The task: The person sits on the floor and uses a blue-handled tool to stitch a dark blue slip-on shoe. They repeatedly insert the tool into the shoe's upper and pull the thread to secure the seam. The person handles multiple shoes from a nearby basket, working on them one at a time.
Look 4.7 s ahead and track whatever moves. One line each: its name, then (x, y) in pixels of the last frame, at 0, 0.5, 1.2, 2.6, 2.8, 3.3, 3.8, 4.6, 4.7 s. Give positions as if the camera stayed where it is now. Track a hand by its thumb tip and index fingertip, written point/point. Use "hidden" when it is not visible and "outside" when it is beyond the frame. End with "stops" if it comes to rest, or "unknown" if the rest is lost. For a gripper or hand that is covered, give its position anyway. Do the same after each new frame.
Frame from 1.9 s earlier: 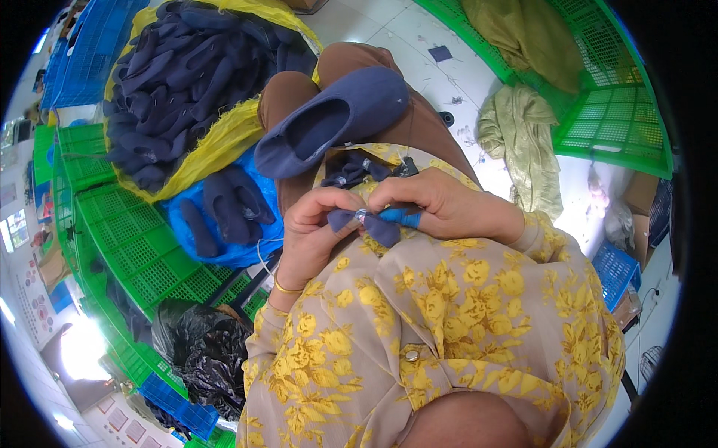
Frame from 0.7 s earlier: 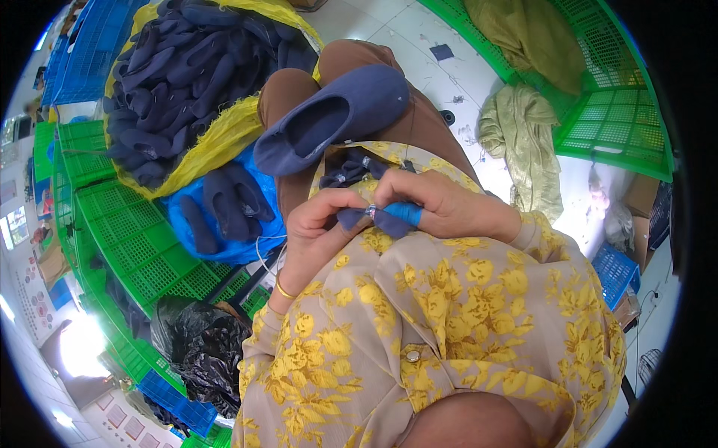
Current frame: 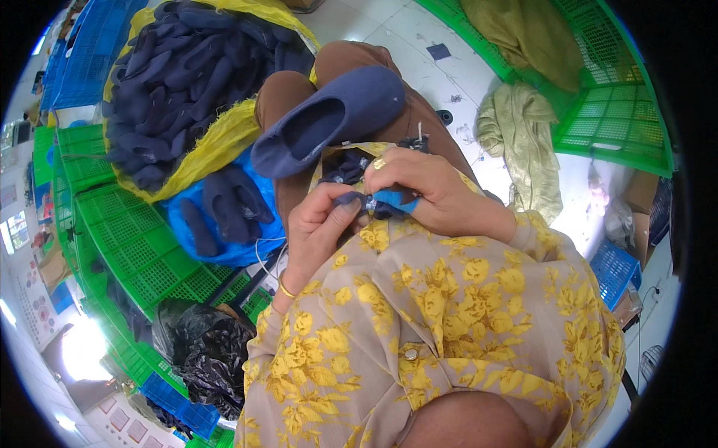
navy slip-on shoe: (329, 119) (329, 119) (329, 119) (334, 124) (340, 139) (333, 133) (333, 129) (336, 124) (336, 123)
navy fabric bow: (370, 203) (359, 181) (359, 173) (377, 97) (383, 102) (373, 134) (370, 128) (363, 129) (363, 129)
black thread snips: (413, 162) (532, 122) (629, 98) (436, 109) (437, 110) (416, 133) (413, 134) (405, 141) (405, 141)
left hand: (355, 203)/(360, 195) (348, 189)/(350, 182) (345, 157)/(353, 156) (351, 150)/(337, 133) (358, 160)/(346, 138) (347, 143)/(353, 137) (348, 141)/(352, 135) (350, 136)/(349, 136) (351, 134)/(350, 136)
right hand: (383, 188)/(378, 190) (403, 128)/(395, 128) (614, 82)/(617, 74) (409, 106)/(409, 96) (405, 112)/(402, 107) (390, 141)/(387, 143) (385, 139)/(386, 139) (380, 146)/(383, 145) (380, 146)/(383, 144)

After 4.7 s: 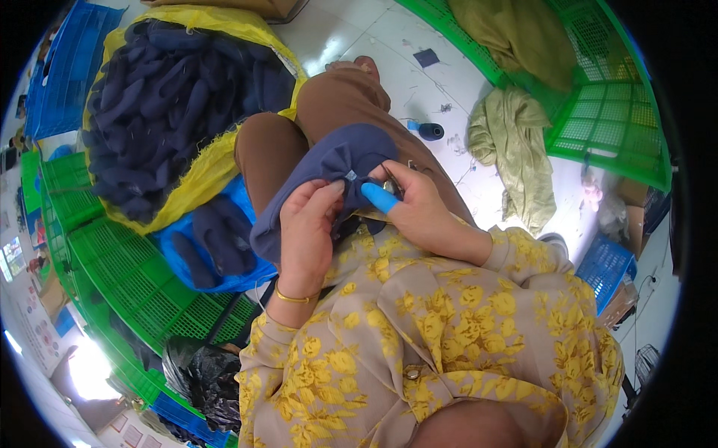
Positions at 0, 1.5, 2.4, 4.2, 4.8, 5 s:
navy slip-on shoe: (320, 177) (324, 173) (323, 176) (323, 192) stops
navy fabric bow: (350, 176) (346, 186) (344, 187) (348, 201) stops
black thread snips: (396, 185) (401, 187) (390, 193) (626, 116) (398, 207) (395, 210)
sewing needle with thread: (367, 178) (356, 187) hidden hidden (361, 200) (361, 201)
left hand: (338, 183)/(336, 185) (340, 188)/(344, 186) (339, 190)/(345, 181) (352, 204)/(349, 211) (348, 207)/(350, 206) (349, 207)/(351, 206)
right hand: (369, 192)/(373, 189) (376, 200)/(367, 192) (372, 205)/(369, 187) (635, 84)/(620, 70) (406, 214)/(374, 197) (402, 215)/(373, 198)

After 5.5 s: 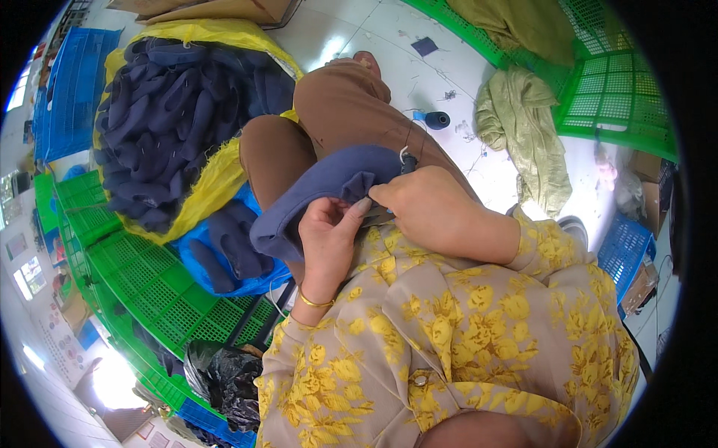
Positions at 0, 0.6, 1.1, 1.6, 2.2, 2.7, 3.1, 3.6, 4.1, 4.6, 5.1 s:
navy slip-on shoe: (320, 188) (318, 187) (317, 187) (315, 186) (314, 190) (307, 187) (295, 199) (274, 168) (281, 186) (273, 194) (278, 190)
navy fabric bow: (366, 194) (369, 192) (371, 191) (367, 179) (360, 196) hidden hidden hidden hidden (302, 238) (312, 239)
black thread snips: (393, 196) (399, 178) (404, 161) (400, 164) hidden hidden hidden hidden outside (325, 198) (337, 212)
sewing needle with thread: (368, 189) (375, 186) (376, 186) hidden hidden hidden hidden hidden outside (298, 223) (314, 233)
left hand: (364, 204)/(353, 208) (354, 197)/(354, 197) (358, 189)/(365, 191) (355, 187)/(360, 187) (351, 194)/(354, 195) (345, 193)/(345, 185) (346, 197)/(345, 197) (311, 225)/(287, 210) (295, 241)/(289, 227) (300, 246)/(284, 240) (310, 246)/(300, 237)
right hand: (397, 211)/(391, 204) (403, 187)/(376, 180) (387, 186)/(381, 182) (381, 187)/(377, 153) (372, 192)/(356, 163) (349, 205)/(337, 199) (324, 199)/(299, 187) (288, 159)/(291, 154) outside (316, 218)/(306, 214) (344, 219)/(318, 223)

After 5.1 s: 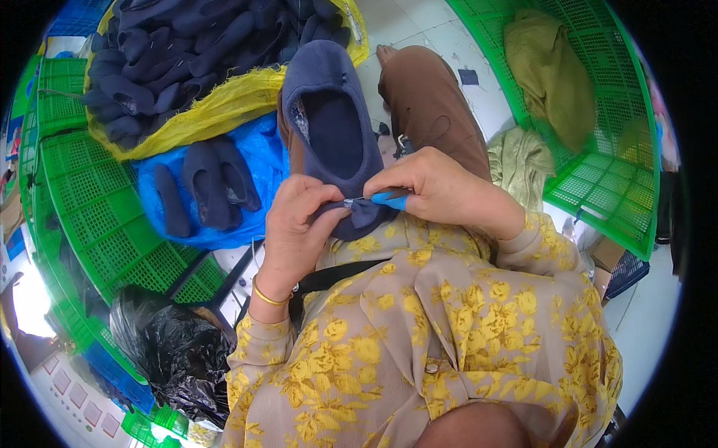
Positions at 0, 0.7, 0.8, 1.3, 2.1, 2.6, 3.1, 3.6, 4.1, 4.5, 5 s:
black thread snips: (394, 186) (394, 190) (391, 189) (387, 187) (377, 194) (367, 198) (384, 192) (402, 185) (389, 188) (388, 185) (366, 191)
sewing needle with thread: (358, 198) (359, 200) (357, 200) (356, 200) hidden hidden hidden (367, 190) (363, 190) (360, 190) (338, 192)
right hand: (396, 196)/(369, 189) (401, 197)/(370, 193) (397, 193)/(368, 190) (391, 195)/(361, 193) (386, 203)/(365, 194) (374, 207)/(365, 202) (356, 205)/(356, 197) (386, 196)/(383, 191) (392, 197)/(382, 193) (399, 187)/(370, 181) (368, 191)/(354, 178)

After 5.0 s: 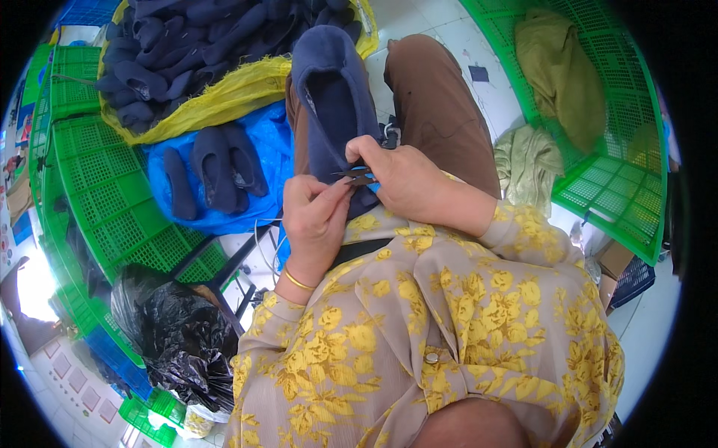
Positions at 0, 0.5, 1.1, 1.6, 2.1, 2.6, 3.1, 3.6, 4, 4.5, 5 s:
navy slip-on shoe: (335, 115) (337, 113) (344, 116) (343, 116) (341, 116) (340, 115) (339, 115) (343, 113) stops
navy fabric bow: (356, 190) (354, 192) (360, 180) (359, 180) (357, 181) (355, 182) (352, 182) (361, 178) (366, 178) (361, 182) (356, 186)
black thread snips: (368, 172) (376, 161) (403, 182) (399, 187) (382, 189) (387, 193) (379, 191) (387, 180) (387, 178) (370, 169) (375, 153)
sewing needle with thread: (340, 172) (351, 176) (365, 182) (364, 182) hidden hidden hidden (356, 179) (352, 172) (342, 170) (350, 158)
left hand: (345, 193)/(345, 184) (348, 191)/(345, 181) (353, 190)/(346, 184) (352, 191)/(345, 185) (351, 191)/(344, 186) (347, 198)/(342, 191) (349, 199)/(346, 193) (355, 196)/(352, 185) (359, 198)/(363, 185) stops
right hand: (370, 173)/(356, 159) (364, 167)/(346, 165) (397, 194)/(377, 177) (394, 202)/(379, 184) (385, 200)/(379, 188) (388, 202)/(375, 186) (384, 195)/(368, 182) (376, 189)/(371, 177) (375, 189)/(369, 166) (365, 177)/(356, 165) (375, 175)/(358, 166)

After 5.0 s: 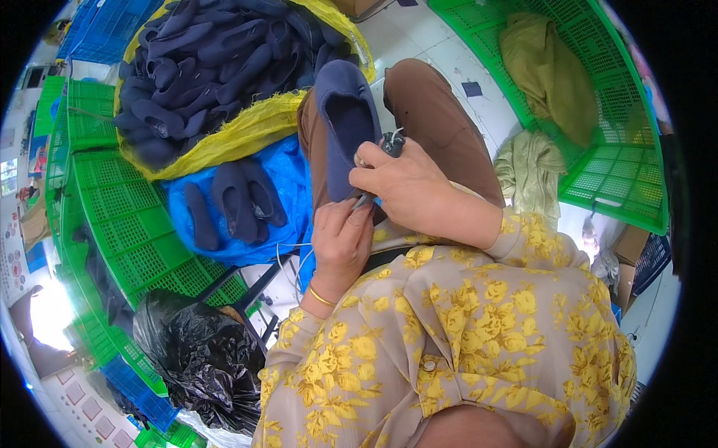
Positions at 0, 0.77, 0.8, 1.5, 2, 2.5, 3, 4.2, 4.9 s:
navy slip-on shoe: (350, 139) (354, 142) (350, 136) (387, 184) (383, 189) (385, 186) (376, 166) (384, 160) (393, 165)
navy fabric bow: (365, 203) (365, 191) (363, 189) (419, 162) (412, 166) (418, 156) (402, 124) (396, 122) (402, 129)
black thread snips: (378, 171) (409, 143) (414, 140) (435, 196) (436, 196) (445, 183) (434, 147) (484, 157) (548, 166)
sewing needle with thread: (356, 176) (367, 146) (371, 142) hidden hidden hidden hidden (455, 156) hidden
left hand: (365, 214)/(366, 204) (343, 179)/(353, 165) (340, 176)/(349, 162) (374, 149)/(375, 144) (374, 152)/(383, 144) (369, 138)/(368, 138) (349, 108)/(354, 112) (376, 111)/(376, 116) (382, 116)/(383, 121)
right hand: (380, 191)/(364, 185) (383, 154)/(376, 154) (387, 154)/(379, 155) (427, 224)/(404, 194) (429, 225)/(407, 199) (431, 212)/(419, 202) (419, 170)/(409, 165) (464, 155)/(459, 154) (540, 154)/(540, 153)

